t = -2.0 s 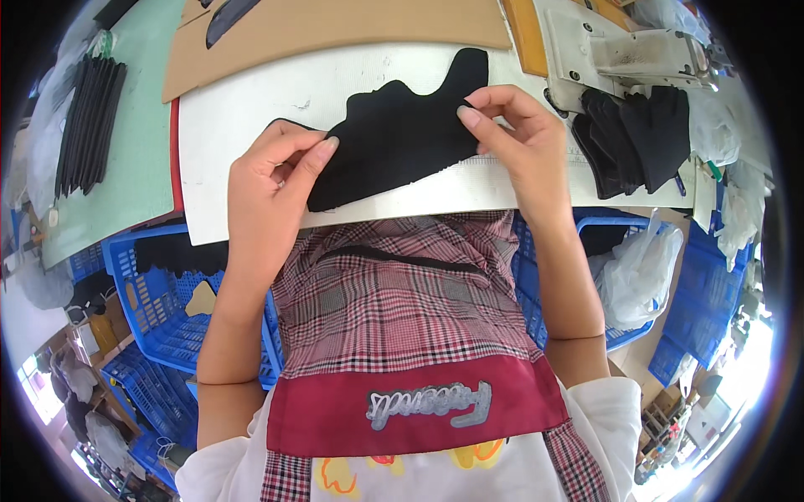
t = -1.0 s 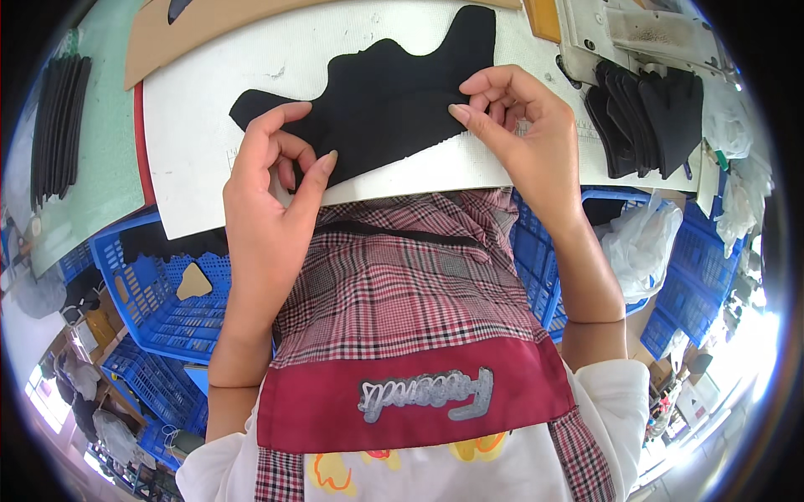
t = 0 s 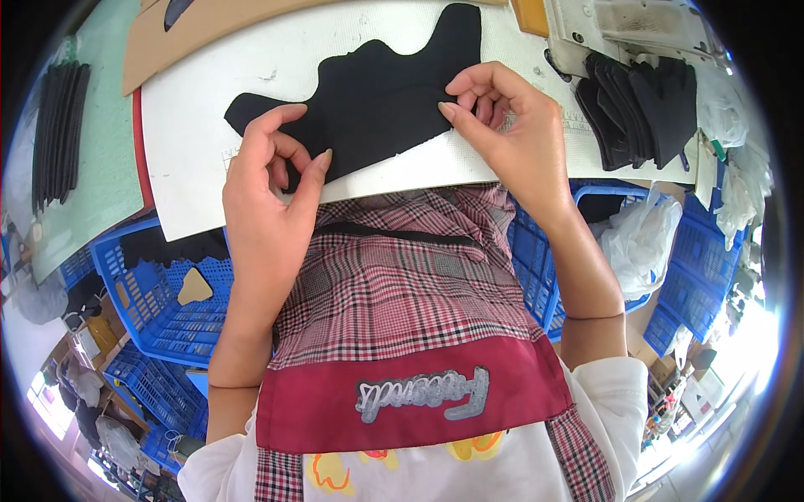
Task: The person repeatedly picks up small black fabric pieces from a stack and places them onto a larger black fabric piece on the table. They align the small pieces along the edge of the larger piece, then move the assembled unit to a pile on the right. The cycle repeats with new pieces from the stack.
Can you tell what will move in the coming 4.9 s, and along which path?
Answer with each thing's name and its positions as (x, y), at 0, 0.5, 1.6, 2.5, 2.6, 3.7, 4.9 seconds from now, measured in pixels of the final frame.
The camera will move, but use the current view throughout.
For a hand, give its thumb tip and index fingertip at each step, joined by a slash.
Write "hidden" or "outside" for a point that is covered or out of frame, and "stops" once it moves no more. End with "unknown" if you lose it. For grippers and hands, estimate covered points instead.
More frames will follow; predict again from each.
large black fabric piece: hidden hidden (622, 114) (334, 96) stops
small curved black fabric piece: outside outside outside outside outside hidden (377, 94)
left hand: (320, 161)/(302, 114) (398, 239)/(365, 132) unknown
right hand: (450, 110)/(456, 93) (460, 114)/(467, 84) (661, 149)/(664, 125) (231, 12)/(226, 5) (225, 12)/(223, 5) unknown

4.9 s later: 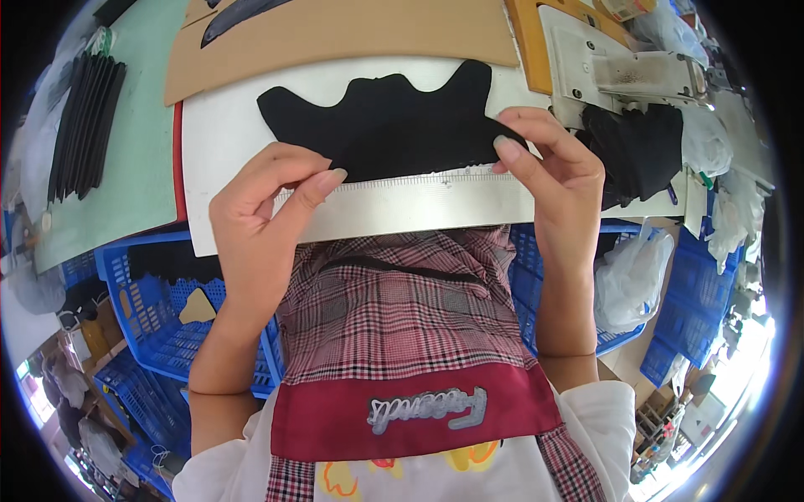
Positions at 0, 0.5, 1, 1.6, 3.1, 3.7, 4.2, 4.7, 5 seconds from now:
large black fabric piece: (383, 122) (383, 122) (383, 122) (383, 122) (388, 128) (77, 129) hidden hidden hidden
large black fabric piece: hidden hidden hidden hidden hidden (481, 139) (371, 145) stops
small curved black fabric piece: (421, 146) (386, 156) (381, 151) (383, 151) (419, 150) hidden hidden hidden hidden
small curved black fabric piece: (245, 13) (245, 13) (245, 13) (245, 13) (245, 13) (245, 13) outside (280, 12) (262, 51)
left hand: (335, 180)/(328, 177) (305, 164)/(294, 159) (321, 168)/(307, 149) (322, 166)/(307, 144) (394, 240)/(392, 162) (54, 143)/(52, 125) (226, 133)/(217, 114) (252, 16)/(273, 25) (267, 42)/(265, 52)
right hand: (500, 146)/(499, 119) (468, 139)/(473, 131) (448, 143)/(454, 127) (448, 142)/(455, 126) (630, 173)/(652, 157) (471, 207)/(460, 158) (257, 45)/(242, 38) outside/(286, 1) (278, 42)/(272, 48)

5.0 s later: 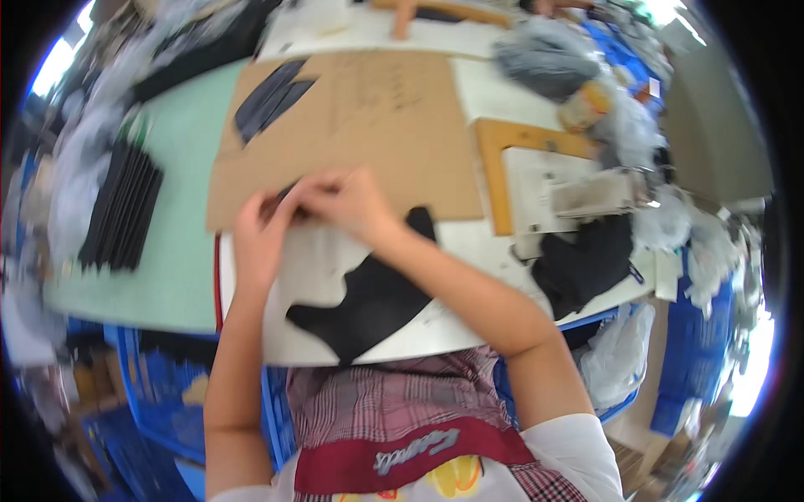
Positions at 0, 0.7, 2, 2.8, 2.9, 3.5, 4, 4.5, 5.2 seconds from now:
large black fabric piece: (374, 295) (374, 295) (374, 295) (374, 295) (374, 295) (374, 295) (365, 281) (382, 277) (108, 207)
small curved black fabric piece: (289, 198) (476, 96) (393, 298) (382, 290) (381, 290) (383, 289) (380, 291) (390, 289) hidden
left hand: (294, 193)/(291, 199) (241, 205)/(236, 211) (342, 323)/(340, 315) (339, 308)/(330, 305) (338, 309)/(329, 302) (342, 308)/(330, 298) (405, 338)/(389, 276) (372, 363)/(348, 303) (79, 217)/(76, 198)
right hand: (302, 194)/(297, 196) (473, 96)/(482, 90) (446, 280)/(445, 265) (425, 274)/(429, 259) (424, 275)/(428, 260) (426, 276)/(430, 262) (425, 280)/(427, 272) (460, 308)/(491, 267) (583, 274)/(594, 263)

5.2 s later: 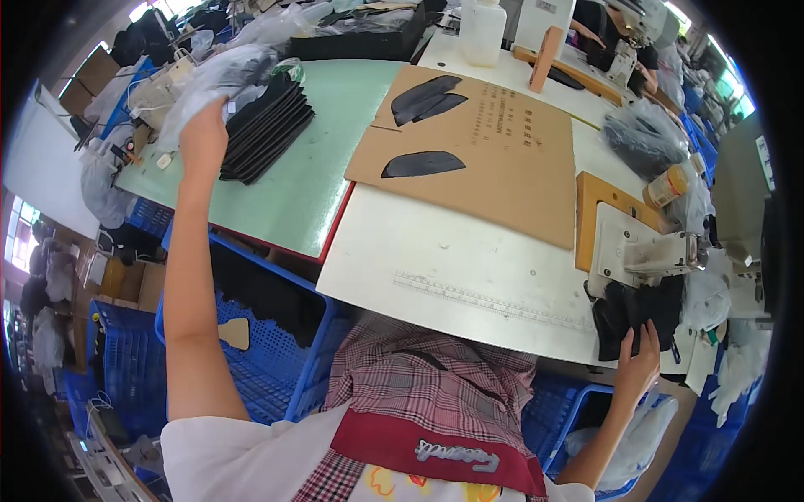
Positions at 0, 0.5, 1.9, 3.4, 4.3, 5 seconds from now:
large black fabric piece: hidden (624, 314) (475, 268) stops
small curved black fabric piece: (422, 163) (422, 163) (543, 268) (472, 288) stops
left hand: (217, 112)/(220, 97) (370, 161)/(360, 140) (474, 319)/(472, 267) (439, 282)/(438, 261) (435, 286)/(437, 260) (440, 346)/(446, 279)
right hand: (633, 329)/(643, 323) (632, 329)/(640, 322) (539, 266)/(541, 242) (512, 288)/(520, 281) (510, 292)/(521, 288) (424, 330)/(453, 275)

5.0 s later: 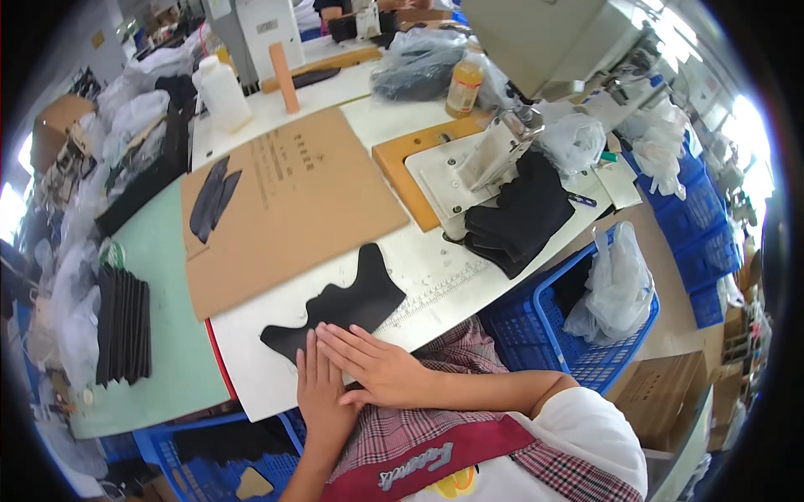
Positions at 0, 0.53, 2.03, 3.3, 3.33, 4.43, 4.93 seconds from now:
large black fabric piece: (342, 311) (322, 350) hidden hidden hidden hidden hidden
small curved black fabric piece: hidden hidden (248, 238) (250, 255) (250, 255) (243, 242) (247, 239)
bunch of small glossy black pieces: (212, 198) (212, 198) (276, 233) (287, 243) (287, 243) (274, 256) (275, 255)
left hand: (375, 385)/(330, 336) (256, 377)/(250, 353) (236, 298)/(227, 282) (251, 278)/(248, 282) (251, 278)/(249, 282) (252, 274)/(250, 273) (253, 274)/(250, 273)
right hand: (347, 388)/(327, 333) (510, 255)/(524, 227) (280, 265)/(272, 259) (251, 245)/(254, 244) (251, 244)/(254, 242) (246, 255)/(259, 248) (255, 247)/(262, 244)

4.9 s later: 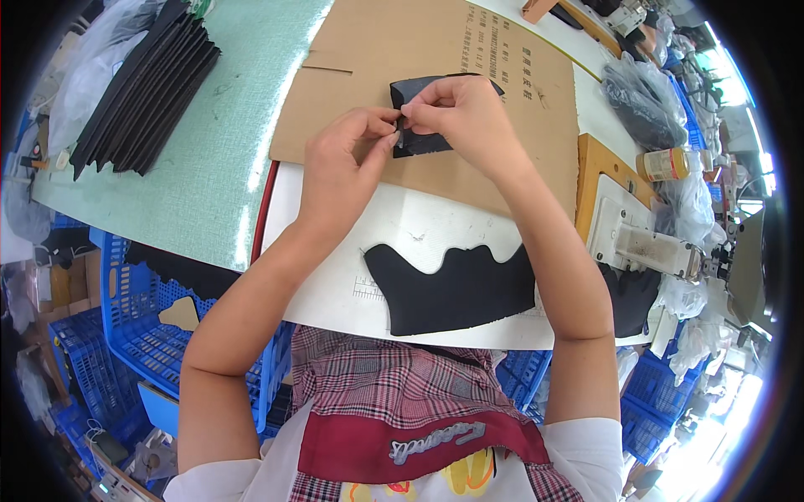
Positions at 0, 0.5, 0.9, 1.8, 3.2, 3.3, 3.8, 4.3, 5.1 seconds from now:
large black fabric piece: (461, 290) (461, 290) (461, 290) (461, 290) (461, 290) (461, 290) (461, 290) (460, 293) (480, 282)
small curved black fabric piece: (410, 93) (502, 69) (603, 106) (503, 297) (456, 295) (456, 295) (456, 295) (452, 299) (462, 293)
bunch of small glossy black pieces: (425, 136) (415, 114) (375, 111) (384, 172) stops
left hand: (386, 136)/(384, 132) (343, 134)/(339, 126) (348, 109)/(317, 97) (450, 315)/(449, 303) (406, 305)/(402, 280) (407, 306)/(403, 280) (409, 307)/(404, 278) (473, 349)/(484, 285) (423, 327)/(447, 293)
right hand: (411, 109)/(414, 110) (552, 54)/(542, 58) (655, 125)/(635, 114) (578, 284)/(565, 274) (500, 288)/(510, 276) (500, 288)/(510, 277) (500, 287)/(510, 278) (496, 289)/(510, 284) (586, 315)/(614, 302)

